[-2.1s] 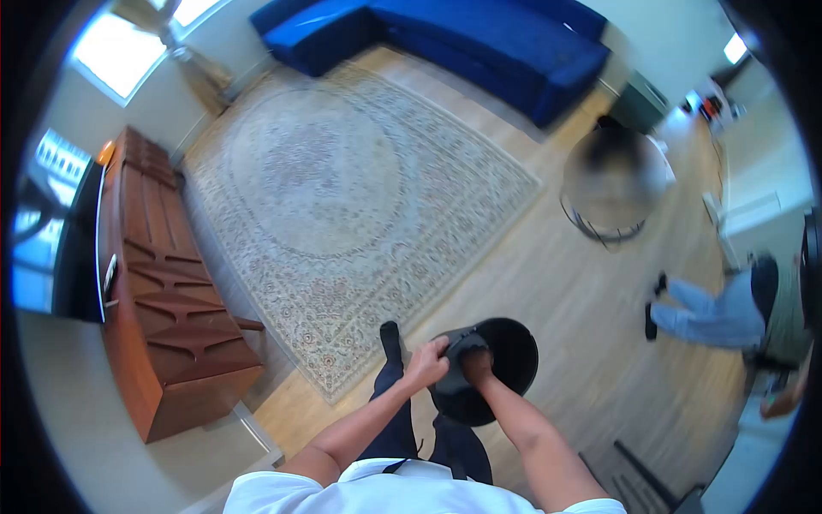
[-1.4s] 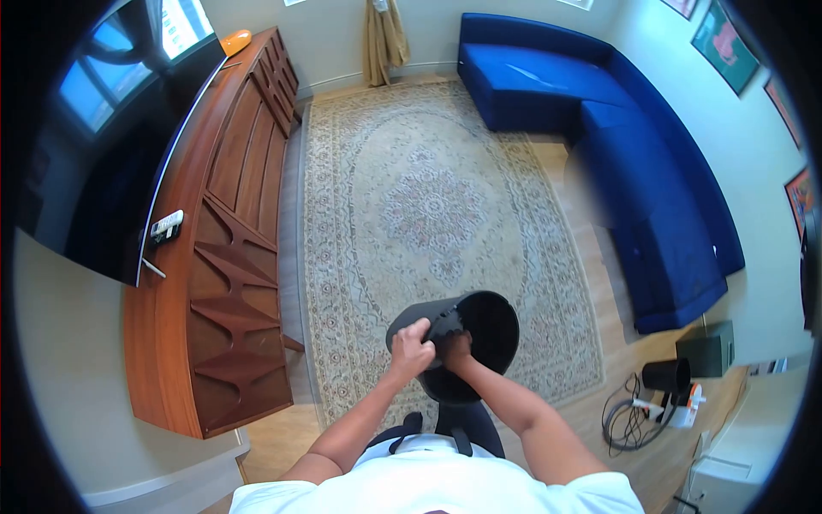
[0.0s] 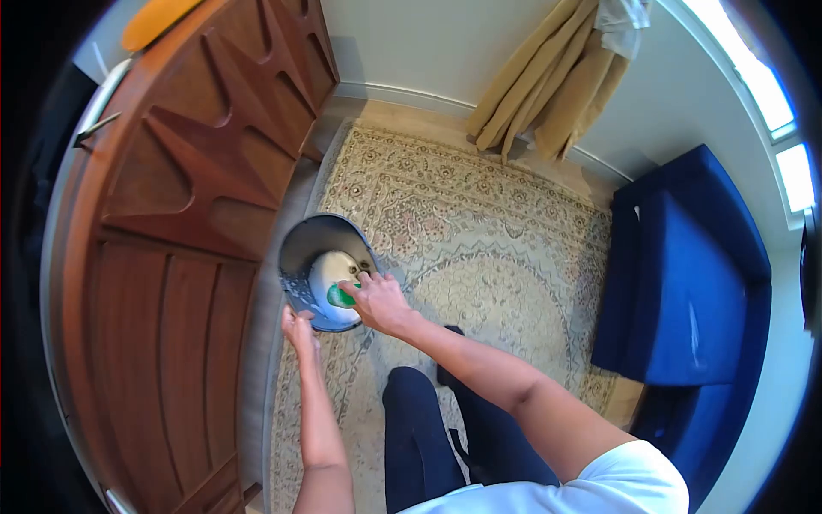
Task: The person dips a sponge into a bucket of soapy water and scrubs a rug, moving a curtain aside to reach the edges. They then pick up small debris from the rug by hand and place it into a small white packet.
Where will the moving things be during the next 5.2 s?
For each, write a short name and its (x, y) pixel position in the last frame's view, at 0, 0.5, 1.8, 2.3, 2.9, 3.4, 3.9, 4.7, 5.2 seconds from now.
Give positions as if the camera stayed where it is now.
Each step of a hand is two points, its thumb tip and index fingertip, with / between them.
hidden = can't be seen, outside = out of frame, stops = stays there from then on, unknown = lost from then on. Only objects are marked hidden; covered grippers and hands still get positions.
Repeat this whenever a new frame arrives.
black plastic bucket: (326, 272) (316, 240) (330, 245) (328, 238) (322, 240) (319, 240) (318, 243) (319, 250) (319, 250)
green scrubbing brush: (343, 294) (358, 233) (315, 243) (323, 226) (334, 225) (342, 219) (344, 222) (423, 154) (370, 125)
left hand: (309, 312)/(302, 302) (313, 264)/(307, 252) (303, 267)/(299, 263) (298, 261)/(297, 270) (309, 284)/(322, 286) (305, 283)/(318, 281) (328, 284)/(337, 284) (395, 167)/(385, 158) (393, 170)/(379, 162)
right hand: (357, 306)/(345, 284) (365, 242)/(361, 222) (327, 245)/(315, 247) (334, 232)/(317, 221) (351, 221)/(327, 218) (356, 227)/(333, 210) (351, 237)/(329, 219) (423, 144)/(421, 147) (373, 125)/(378, 126)

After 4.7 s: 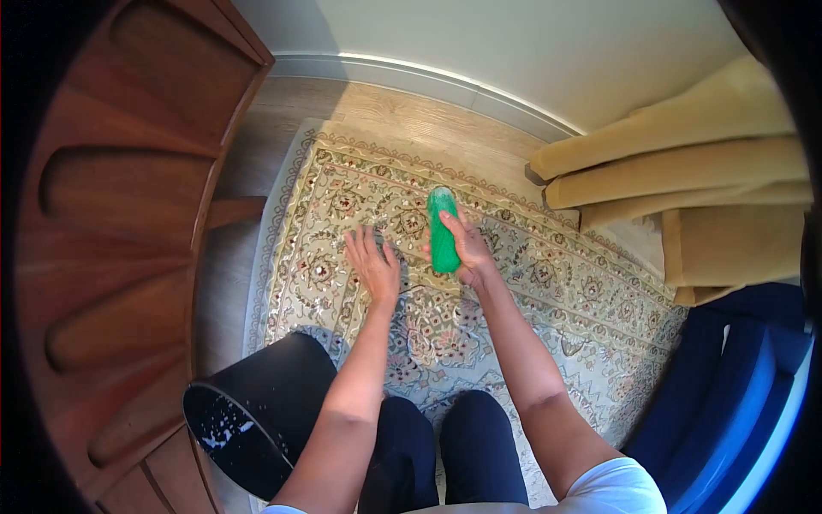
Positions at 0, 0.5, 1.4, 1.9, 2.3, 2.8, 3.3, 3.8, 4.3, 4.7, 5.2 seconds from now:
green scrubbing brush: (443, 230) (343, 139) (354, 135) (285, 171) (305, 143) (391, 144) (549, 218) (511, 203) (415, 320) (391, 211) (314, 269)
left hand: (387, 241)/(367, 223) (384, 236)/(360, 216) (382, 237)/(358, 216) (382, 245)/(362, 229) (379, 237)/(358, 217) (381, 237)/(360, 217) (379, 235)/(361, 213) (380, 235)/(364, 214) (376, 290)/(362, 270) (383, 342)/(365, 324) unknown
right hand: (445, 212)/(440, 206) (347, 141)/(359, 140) (352, 153)/(355, 137) (290, 183)/(284, 169) (309, 153)/(301, 134) (382, 161)/(389, 159) (538, 221)/(554, 215) (507, 211)/(509, 200) (423, 308)/(412, 298) (389, 222)/(389, 205) (317, 275)/(316, 264)

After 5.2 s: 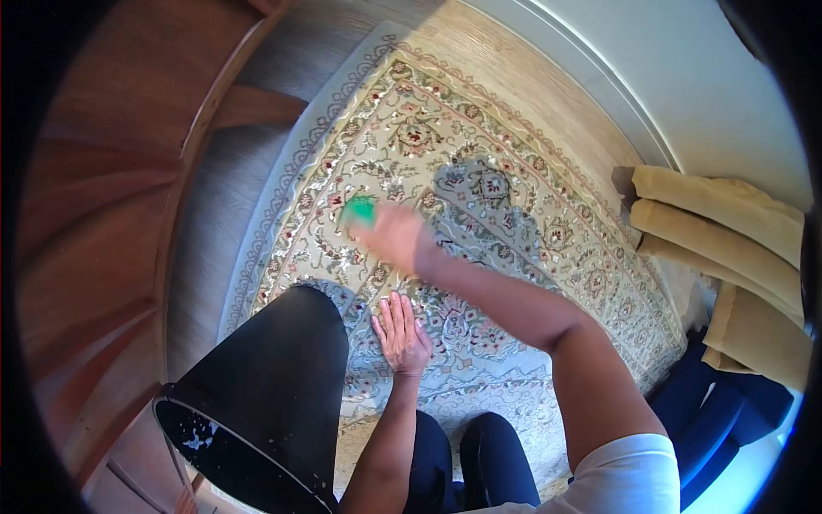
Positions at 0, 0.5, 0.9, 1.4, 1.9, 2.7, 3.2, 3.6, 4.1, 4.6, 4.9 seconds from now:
green scrubbing brush: (361, 213) (281, 211) (258, 205) (322, 234) (408, 276) (537, 204) (496, 304) outside outside outside outside
right hand: (365, 224)/(363, 207) (286, 223)/(276, 218) (268, 214)/(253, 212) (329, 242)/(321, 235) (430, 267)/(427, 257) (529, 221)/(537, 211) (489, 321)/(494, 306) outside (302, 411)/(303, 390) outside outside

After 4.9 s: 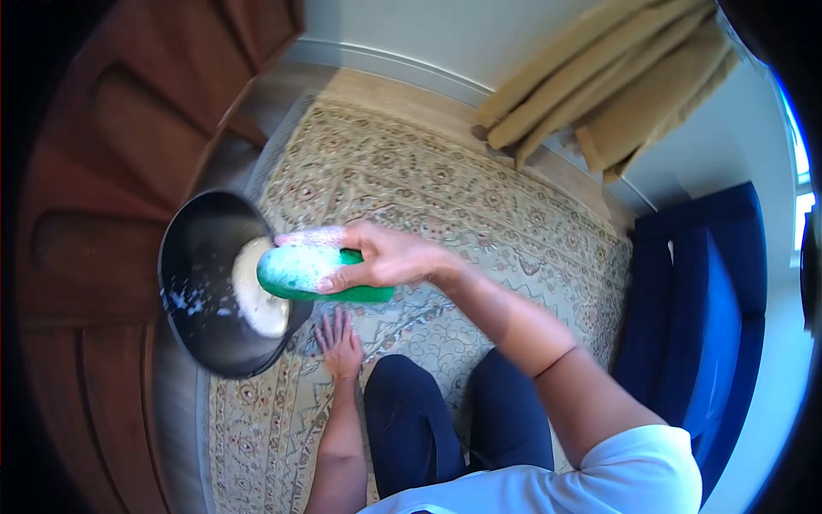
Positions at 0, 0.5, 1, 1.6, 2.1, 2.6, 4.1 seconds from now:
green scrubbing brush: (321, 274) (519, 236) (471, 184) (583, 212) (543, 179) (495, 144) (604, 214)
mustard yellow curtain: (614, 87) (614, 87) (614, 87) (583, 137) (547, 121) (543, 120) (588, 127)
left hand: (355, 333)/(346, 311) (450, 251)/(449, 229) (457, 238)/(456, 217) (525, 149)/(519, 137) (502, 118)/(492, 107) (495, 120)/(487, 100) (569, 223)/(571, 207)
right hand: (321, 292)/(285, 249) (516, 247)/(516, 235) (474, 194)/(472, 184) (577, 212)/(579, 200) (525, 191)/(531, 186) (493, 150)/(492, 146) (604, 220)/(604, 220)

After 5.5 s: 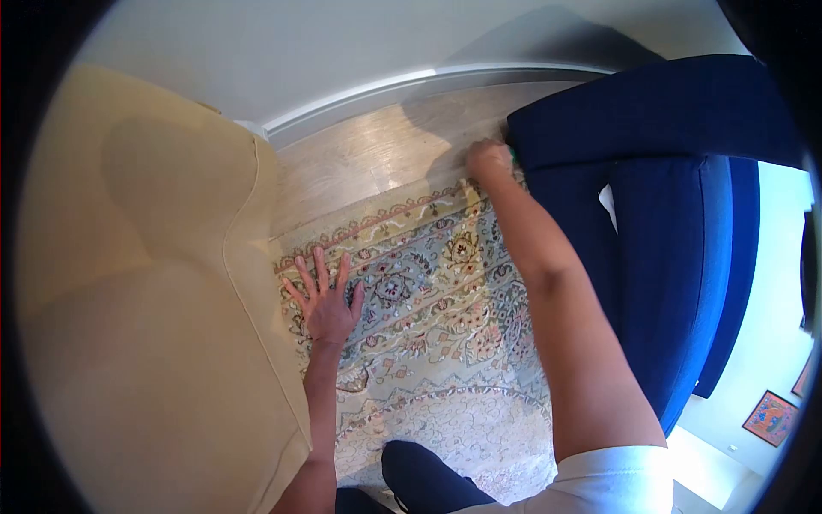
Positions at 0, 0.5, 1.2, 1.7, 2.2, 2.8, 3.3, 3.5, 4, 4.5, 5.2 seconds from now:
green scrubbing brush: (509, 154) (394, 187) (390, 203) (468, 267) (506, 258) stops
left hand: (359, 287)/(345, 257) (359, 284)/(347, 254) (356, 286)/(346, 256) (350, 283)/(345, 255) (412, 156)/(405, 128) (433, 141)/(434, 137) (507, 157)/(508, 154) (509, 157)/(508, 154) (471, 173)/(473, 173) (441, 237)/(434, 232) (513, 160)/(508, 154)
right hand: (473, 168)/(479, 164) (374, 209)/(385, 188) (395, 225)/(397, 211) (466, 289)/(475, 258) (496, 272)/(509, 254) (491, 274)/(505, 255) stops

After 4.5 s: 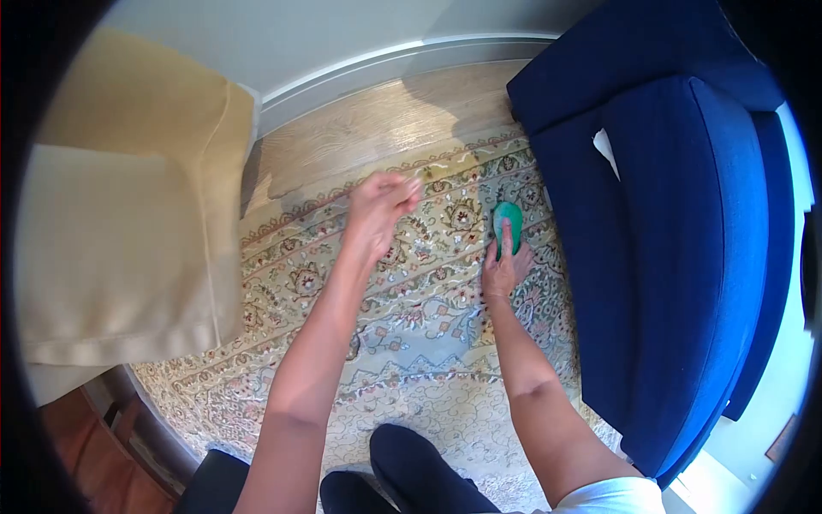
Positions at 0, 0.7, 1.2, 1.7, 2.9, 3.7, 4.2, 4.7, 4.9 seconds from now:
green scrubbing brush: (507, 227) (507, 227) (507, 227) (508, 227) hidden (213, 388) (211, 409) (197, 416) (133, 362)
left hand: (416, 182)/(410, 179) (518, 130)/(512, 124) (515, 124)/(505, 124) (471, 129)/(473, 133) (264, 391)/(259, 387) (253, 441)/(249, 440) stops
right hand: (496, 243)/(509, 219) (492, 243)/(506, 220) (497, 242)/(510, 219) (497, 243)/(509, 219) (379, 217)/(395, 191) (225, 404)/(223, 394) (227, 413)/(209, 413) (207, 416)/(197, 423) (141, 366)/(132, 364)

